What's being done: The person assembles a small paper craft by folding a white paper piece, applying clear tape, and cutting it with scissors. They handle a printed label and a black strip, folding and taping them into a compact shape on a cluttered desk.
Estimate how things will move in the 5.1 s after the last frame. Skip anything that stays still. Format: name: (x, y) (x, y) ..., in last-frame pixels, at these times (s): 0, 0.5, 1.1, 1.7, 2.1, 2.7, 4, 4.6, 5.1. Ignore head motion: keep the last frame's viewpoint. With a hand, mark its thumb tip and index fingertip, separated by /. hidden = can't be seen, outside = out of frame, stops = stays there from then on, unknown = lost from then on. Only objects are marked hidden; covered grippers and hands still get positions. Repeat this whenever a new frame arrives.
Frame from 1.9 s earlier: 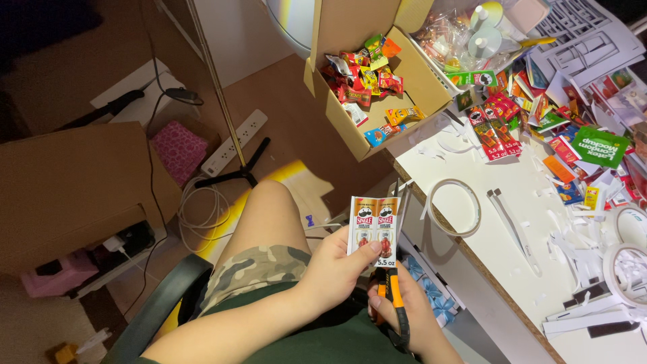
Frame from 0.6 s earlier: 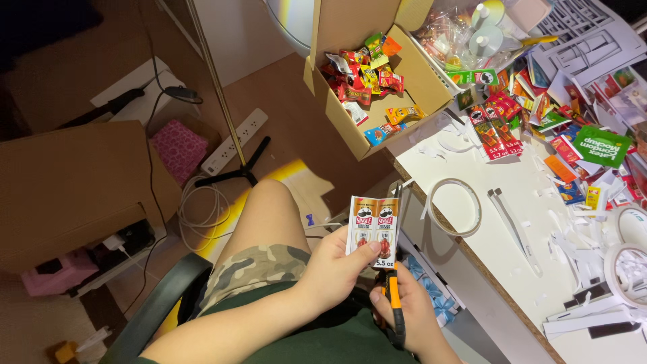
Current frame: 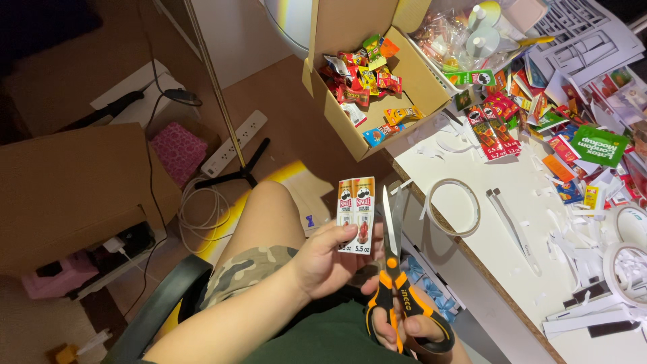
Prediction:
printed Pringles paper label with white back: (356, 215) (365, 228) (356, 220) (358, 223) (358, 231) (354, 230) (344, 231) (352, 229) (361, 223)
orange and black scissors: (393, 273) (397, 270) (471, 252) (478, 213) stops
thin white paper offcut: hidden hidden (389, 211) (389, 211) (389, 211) (389, 219) (392, 200) (397, 197) (397, 197)
left hand: (357, 230)/(377, 221) (367, 242)/(383, 245) (360, 234)/(377, 228) (362, 239)/(378, 232) (362, 245)/(380, 239) (357, 244)/(370, 238) (349, 244)/(363, 241) (357, 243)/(365, 238) (345, 216)/(364, 225)
right hand: (407, 322)/(365, 288) (415, 319)/(368, 283) (446, 275)/(473, 238) (477, 248)/(494, 208) (470, 233)/(471, 220) (400, 216)/(396, 222) (426, 185)/(410, 195) (408, 213)/(389, 217) (374, 233)/(367, 231)

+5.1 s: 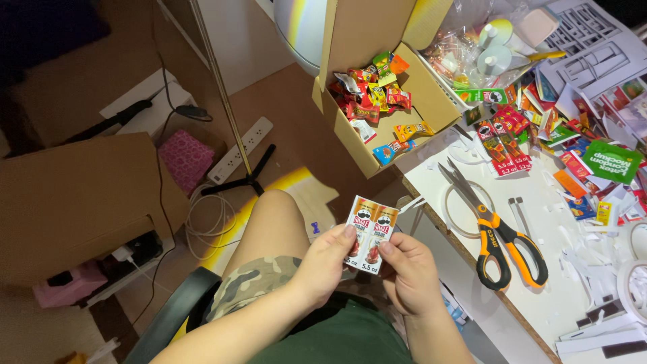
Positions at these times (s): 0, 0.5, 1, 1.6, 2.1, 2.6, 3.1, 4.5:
printed Pringles paper label with white back: (369, 235) (367, 236) (357, 243) (359, 244) (354, 253) (352, 251) (348, 246) (372, 240)
orange and black scissors: (489, 222) (489, 222) (489, 222) (489, 222) (489, 222) (489, 222) (489, 222) (513, 231)
thin roll of clear tape: (469, 209) (469, 209) (469, 209) (469, 209) (469, 209) (469, 209) (469, 209) (482, 235)
left hand: (353, 227)/(372, 236) (352, 233)/(358, 238) (345, 249)/(346, 239) (335, 242)/(339, 230) (332, 234)/(332, 245) (328, 228)/(338, 225) (337, 235)/(330, 225) (357, 250)/(362, 217)
right hand: (381, 244)/(374, 241) (381, 245)/(374, 248) (370, 256)/(370, 243) (368, 267)/(366, 261) (380, 252)/(391, 226) (385, 251)/(388, 231) (366, 263)/(363, 249) (510, 234)/(513, 207)

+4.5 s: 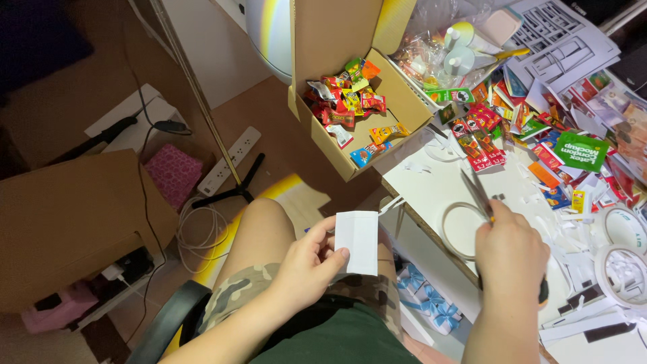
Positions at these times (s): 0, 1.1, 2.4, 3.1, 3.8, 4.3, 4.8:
printed Pringles paper label with white back: (357, 243) (374, 238) (393, 236) (393, 239) (387, 237) stops
orange and black scissors: (495, 224) (533, 243) stops
thin roll of clear tape: (466, 231) (518, 236) (528, 236) stops
left hand: (343, 253)/(346, 220) (358, 252)/(350, 205) (379, 251)/(382, 232) (378, 254)/(381, 235) (372, 252)/(375, 233) stops
right hand: (493, 228)/(494, 202) (516, 240)/(523, 220) (568, 294)/(570, 301) (568, 297)/(578, 294) (579, 308)/(590, 291) (576, 307)/(580, 297) (602, 311)/(599, 289)

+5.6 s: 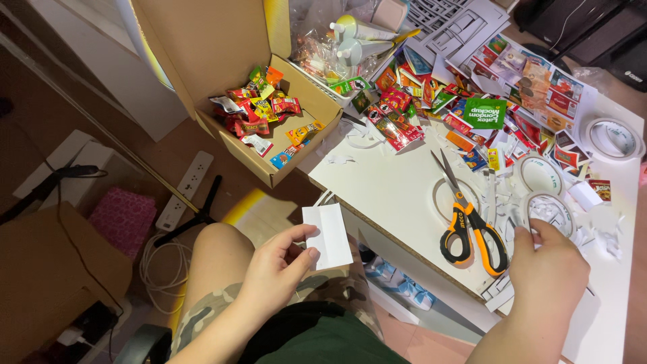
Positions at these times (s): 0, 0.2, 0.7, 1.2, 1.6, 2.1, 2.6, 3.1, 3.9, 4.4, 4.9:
printed Pringles paper label with white back: (328, 236) (326, 235) (326, 236) (331, 239) (332, 240) (328, 241) (326, 241) (325, 241) (327, 237) (358, 224) (383, 203)
black strip with white back: hidden hidden (508, 237) (508, 237) (508, 237) (523, 229) (528, 228) (530, 251) (533, 284) (547, 273) (419, 257)
left hand: (314, 253)/(317, 234) (312, 252)/(316, 234) (312, 253)/(316, 234) (318, 254)/(321, 237) (317, 256)/(321, 237) (314, 257)/(316, 238) (311, 257)/(314, 237) (311, 258)/(314, 238) (314, 254)/(317, 235) (342, 242)/(347, 220) (372, 210)/(366, 195)
right hand: (524, 229)/(530, 224) (527, 225)/(531, 224) (531, 231)/(549, 216) (528, 243)/(530, 237) (522, 247)/(519, 244) (537, 247)/(531, 247) (537, 246)/(534, 230) (544, 260)/(536, 258) (546, 237)/(549, 241) (590, 237)/(586, 233) (459, 234)/(462, 226)

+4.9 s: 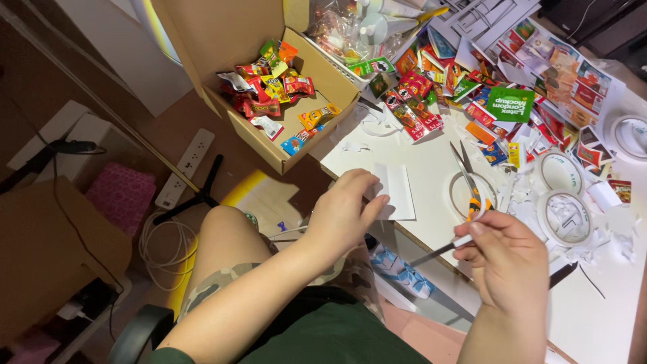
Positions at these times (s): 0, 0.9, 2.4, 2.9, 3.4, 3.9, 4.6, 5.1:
black strip with white back: (437, 253) (327, 237) (317, 232) (321, 229) (322, 230) (329, 237) (317, 246) (323, 237)
left hand: (382, 199)/(377, 183) (332, 243)/(342, 228) (307, 247)/(312, 237) (309, 243)/(315, 235) (308, 242)/(317, 232) (317, 251)/(324, 251) (307, 248)/(322, 241) (313, 252)/(314, 250)
right hand: (471, 228)/(475, 220) (345, 228)/(344, 228) (541, 211)/(544, 199) (542, 218)/(570, 202) (334, 233)/(335, 225) (337, 228)/(338, 223) (322, 255)/(326, 250) (327, 245)/(336, 232)

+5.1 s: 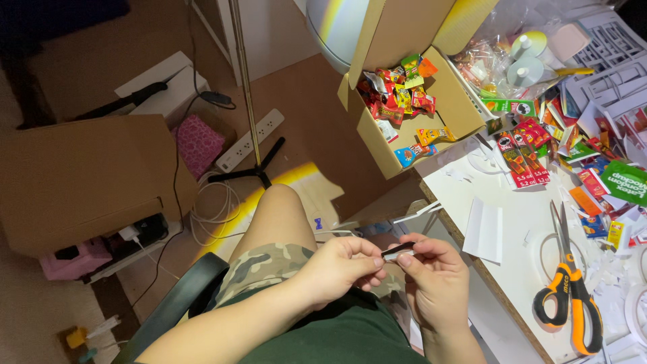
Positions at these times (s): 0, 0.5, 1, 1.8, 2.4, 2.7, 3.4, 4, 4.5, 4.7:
orange and black scissors: (568, 274) (568, 274) (568, 274) (568, 274) (568, 274) (568, 274) (562, 275) (515, 269) (423, 300) (421, 299)
black strip with white back: (397, 251) (412, 245) (397, 253) (392, 260) (402, 264) (402, 255) (404, 252) (394, 243) (364, 201) (364, 202)
left hand: (382, 262)/(382, 260) (359, 258)/(374, 222) (383, 256)/(385, 252) (381, 261)/(384, 260) (391, 264)/(390, 262) (392, 258)/(392, 258) (393, 255)/(395, 258) (381, 247)/(383, 246) (353, 210)/(356, 207) (352, 211)/(354, 207)
right hand: (401, 260)/(415, 251) (413, 255)/(431, 238) (399, 262)/(408, 239) (408, 254)/(403, 258) (413, 274)/(403, 259) (525, 269)/(536, 260) (545, 300)/(567, 288) (487, 297)/(531, 263) (456, 340)/(407, 310) (455, 339)/(408, 313)

